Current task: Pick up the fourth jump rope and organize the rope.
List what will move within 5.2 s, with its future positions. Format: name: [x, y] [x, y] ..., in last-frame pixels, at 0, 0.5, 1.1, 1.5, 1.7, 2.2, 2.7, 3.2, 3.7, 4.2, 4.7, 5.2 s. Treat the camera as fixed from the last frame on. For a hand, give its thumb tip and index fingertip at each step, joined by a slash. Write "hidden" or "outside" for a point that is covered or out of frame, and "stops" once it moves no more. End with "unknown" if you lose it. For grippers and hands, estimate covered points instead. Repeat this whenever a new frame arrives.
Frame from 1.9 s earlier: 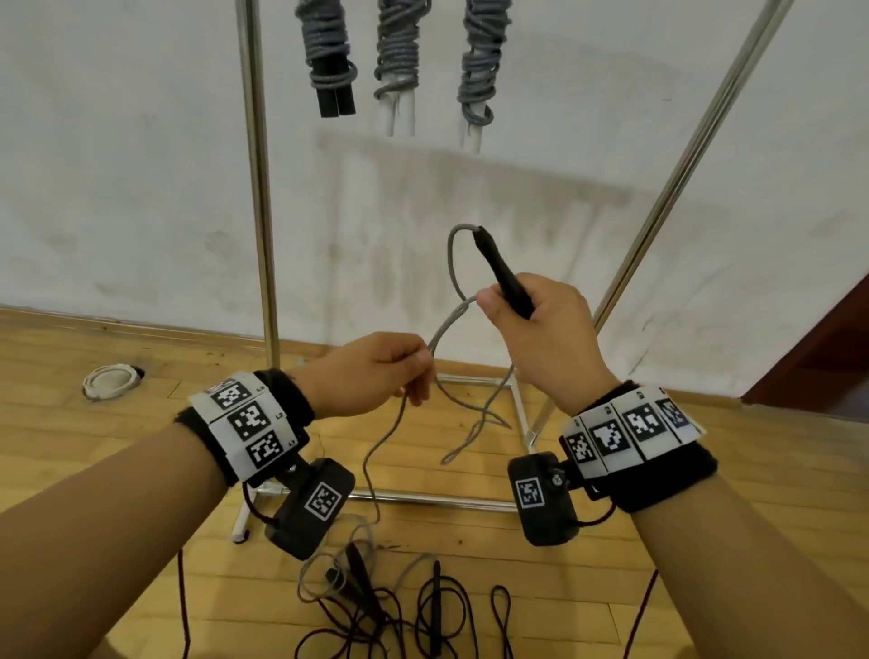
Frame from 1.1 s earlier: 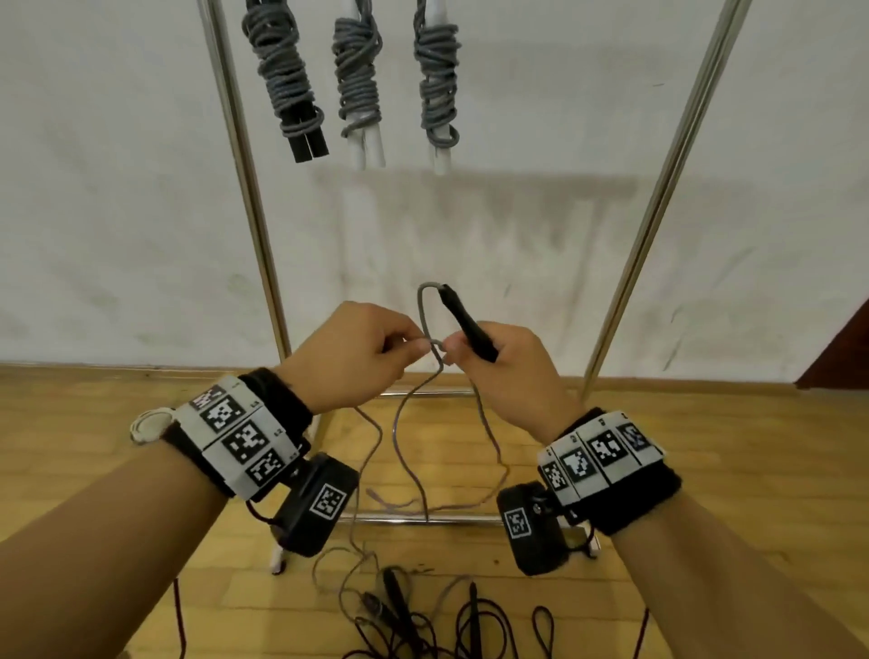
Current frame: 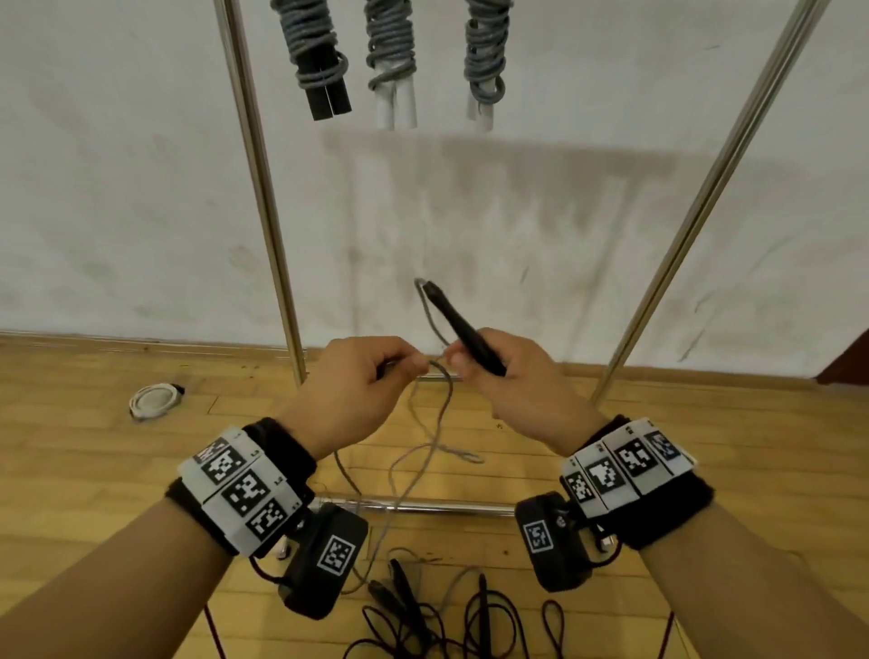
grey jump rope with black handles: [464, 330] [489, 300] [508, 331] [453, 341] [482, 312] [547, 295] [443, 366] [524, 299] [447, 362] [521, 294] [512, 324] [471, 333]
left hand: [421, 353]/[427, 369] [413, 400]/[410, 432] [410, 389]/[411, 409] [419, 384]/[416, 404] [409, 413]/[410, 433] [392, 416]/[383, 443] [422, 402]/[404, 416] [380, 404]/[377, 418] [413, 370]/[412, 390] [396, 414]/[394, 439] [414, 397]/[411, 419] [419, 395]/[410, 423]
right hand: [451, 349]/[449, 357] [472, 322]/[478, 338] [495, 351]/[492, 348] [443, 363]/[455, 381] [467, 331]/[472, 347] [534, 315]/[527, 308] [436, 387]/[452, 402] [509, 319]/[512, 338] [438, 383]/[433, 381] [503, 313]/[506, 331] [499, 345]/[494, 344] [456, 356]/[466, 373]

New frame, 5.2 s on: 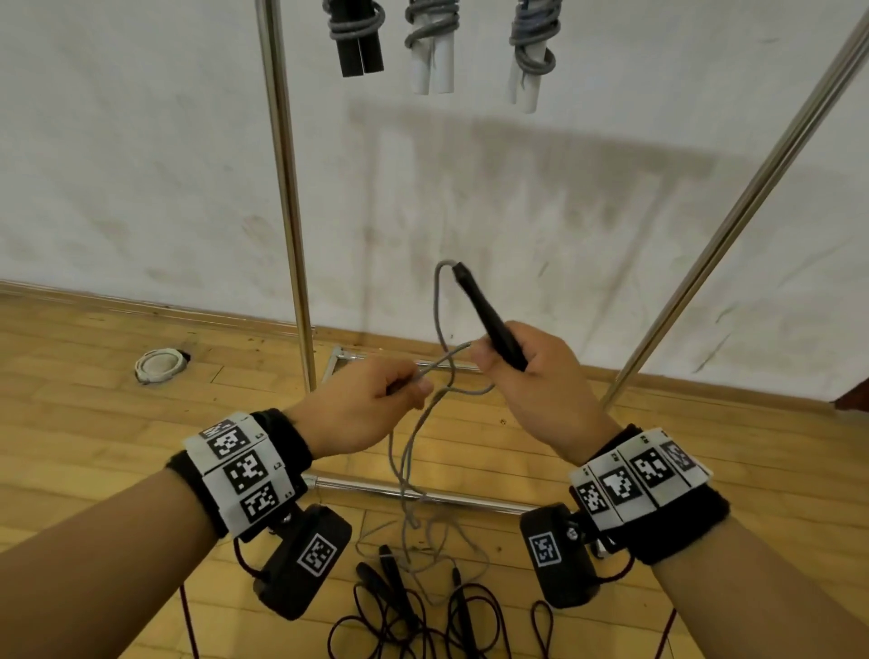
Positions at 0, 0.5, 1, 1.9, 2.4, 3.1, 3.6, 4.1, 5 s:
grey jump rope with black handles: [490, 319] [566, 290] [473, 343] [475, 353] [523, 292] [454, 376] [518, 307] [597, 275] [426, 423]
left hand: [430, 379]/[418, 408] [414, 396]/[409, 425] [440, 382]/[427, 412] [432, 378]/[431, 408] [413, 421]/[412, 434] [442, 397]/[434, 424] [407, 450]/[399, 454] [402, 440]/[399, 436] [432, 375]/[434, 363]
right hand: [473, 342]/[482, 361] [549, 305]/[543, 305] [459, 364]/[471, 382] [465, 377]/[459, 374] [501, 316]/[504, 331] [447, 396]/[444, 401] [499, 328]/[505, 345] [575, 293]/[570, 312] [421, 416]/[421, 383]

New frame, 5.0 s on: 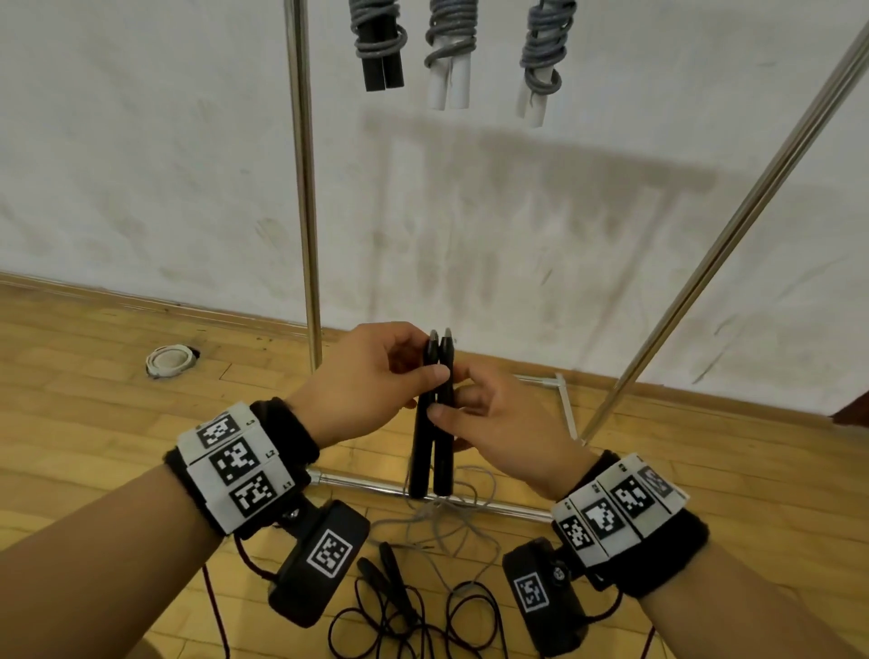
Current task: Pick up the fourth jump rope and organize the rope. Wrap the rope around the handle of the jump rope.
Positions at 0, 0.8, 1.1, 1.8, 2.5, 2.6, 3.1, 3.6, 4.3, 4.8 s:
grey jump rope with black handles: [434, 413] [495, 336] [505, 317] [480, 311] [449, 297] [456, 306] [469, 325] [460, 315] [483, 451] [444, 432]
left hand: [442, 369]/[444, 358] [486, 332]/[474, 349] [493, 354]/[496, 360] [458, 340]/[462, 352] [438, 321]/[440, 337] [446, 331]/[448, 346] [466, 336]/[464, 370] [456, 333]/[449, 363] [463, 461]/[427, 467] [435, 440]/[404, 452]
right hand: [430, 407]/[430, 376] [490, 330]/[493, 319] [503, 307]/[507, 300] [516, 323]/[506, 336] [495, 350]/[484, 333] [479, 356]/[473, 341] [446, 371]/[460, 373] [463, 381]/[464, 400] [471, 439]/[488, 450] [438, 409]/[439, 440]

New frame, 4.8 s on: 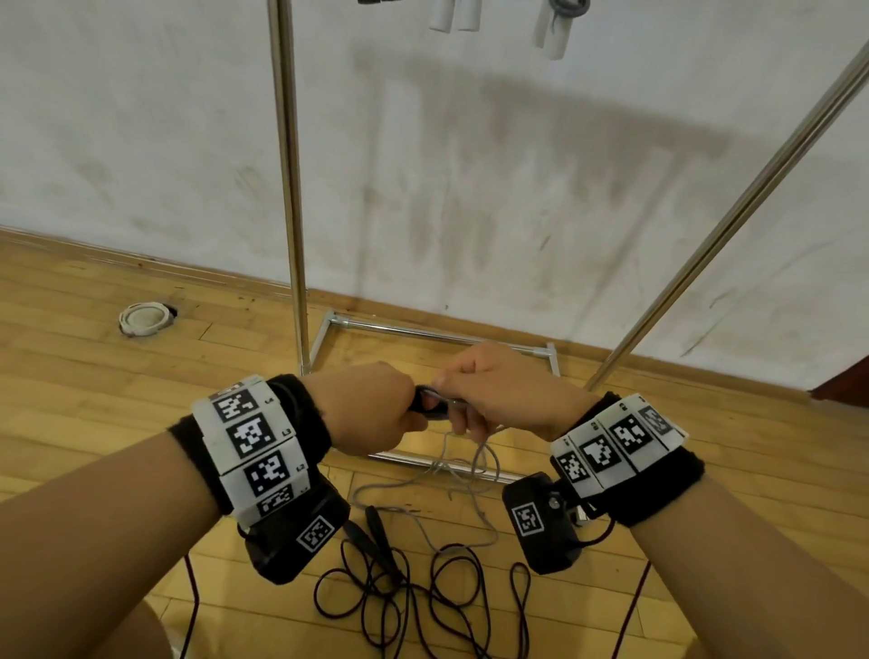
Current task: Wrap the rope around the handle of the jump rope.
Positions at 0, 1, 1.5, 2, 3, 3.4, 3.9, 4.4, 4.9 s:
grey jump rope with black handles: [437, 404] [446, 344] [463, 340] [472, 403] [437, 368] [465, 354] [483, 426] [453, 453] [436, 372]
left hand: [427, 412]/[395, 423] [437, 361]/[422, 378] [449, 355]/[442, 377] [448, 419]/[433, 435] [425, 377]/[409, 390] [449, 369]/[437, 387] [461, 438]/[440, 451] [431, 457]/[405, 462] [423, 380]/[404, 392]
right hand: [432, 380]/[432, 413] [443, 379]/[438, 375] [457, 398]/[445, 421] [459, 417]/[461, 443] [446, 393]/[438, 400] [465, 407]/[449, 415] [481, 442]/[474, 429] [460, 379]/[464, 426] [460, 393]/[446, 395]

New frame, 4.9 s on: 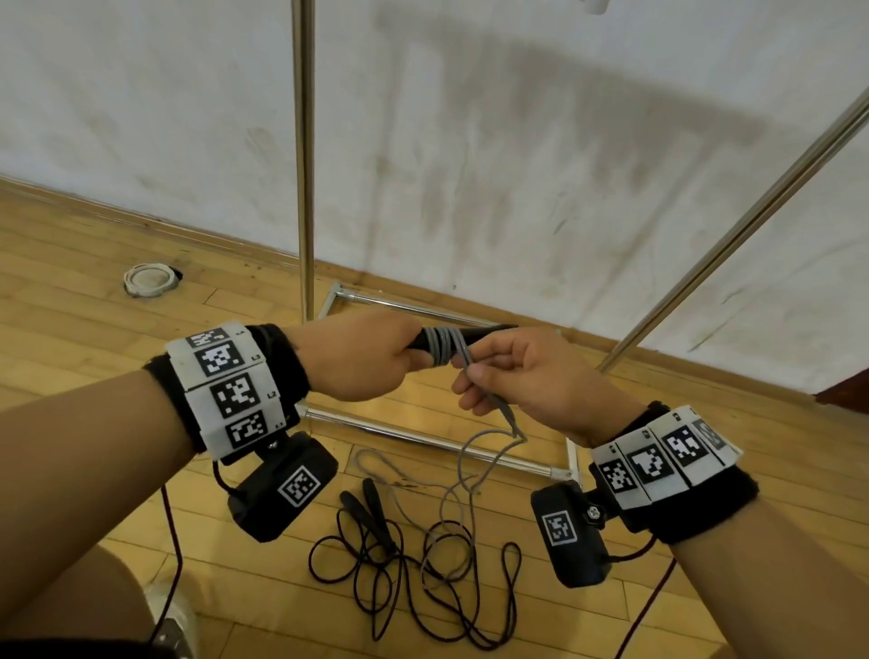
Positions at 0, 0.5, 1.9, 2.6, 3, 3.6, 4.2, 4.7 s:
grey jump rope with black handles: [447, 345] [479, 342] [455, 364] [475, 336] [478, 381] [452, 409] [459, 332] [467, 331]
left hand: [432, 352]/[413, 363] [460, 353]/[448, 369] [437, 373]/[418, 377] [450, 347]/[437, 366] [454, 390]/[436, 407] [430, 414]/[407, 418] [440, 343]/[421, 350] [443, 341]/[424, 351]
right hand: [470, 368]/[455, 368] [486, 388]/[465, 380] [480, 357]/[475, 372] [490, 369]/[478, 394] [489, 401]/[483, 404] [491, 343]/[491, 386] [502, 371]/[490, 358] [495, 356]/[480, 360]

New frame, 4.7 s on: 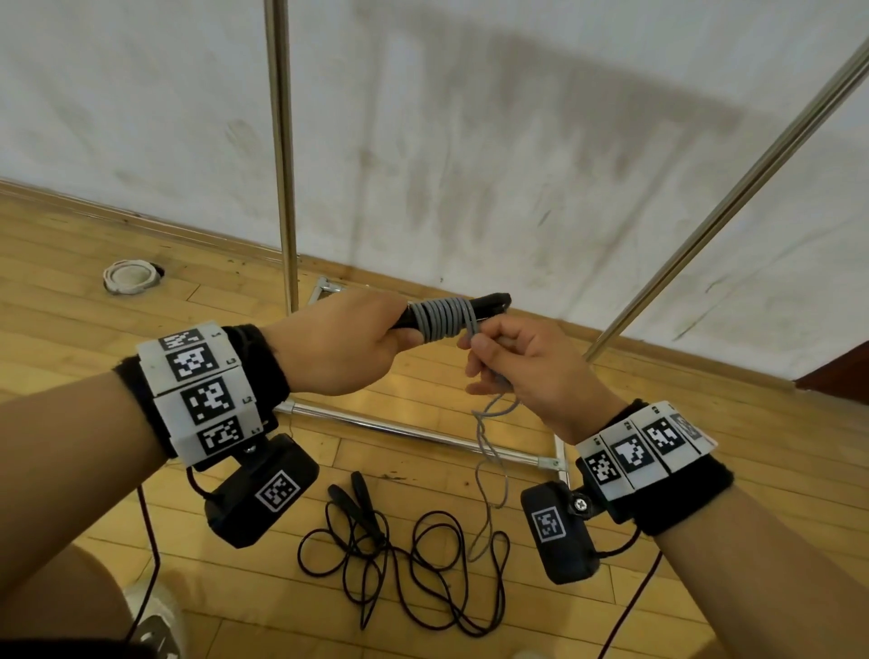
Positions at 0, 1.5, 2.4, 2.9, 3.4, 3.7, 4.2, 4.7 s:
grey jump rope with black handles: [445, 318] [440, 380] [456, 330] [453, 389] [446, 376] [448, 326] [451, 311] [443, 293]
left hand: [421, 329]/[402, 339] [415, 387]/[394, 391] [422, 344]/[409, 358] [419, 399]/[397, 402] [416, 385]/[402, 380] [415, 339]/[400, 342] [415, 329]/[406, 345] [408, 313]/[401, 332]
right hand: [473, 343]/[459, 347] [484, 317]/[485, 358] [482, 372]/[461, 363] [495, 377]/[509, 399] [488, 340]/[493, 371] [490, 349]/[482, 339] [486, 366]/[464, 363] [473, 336]/[445, 361]

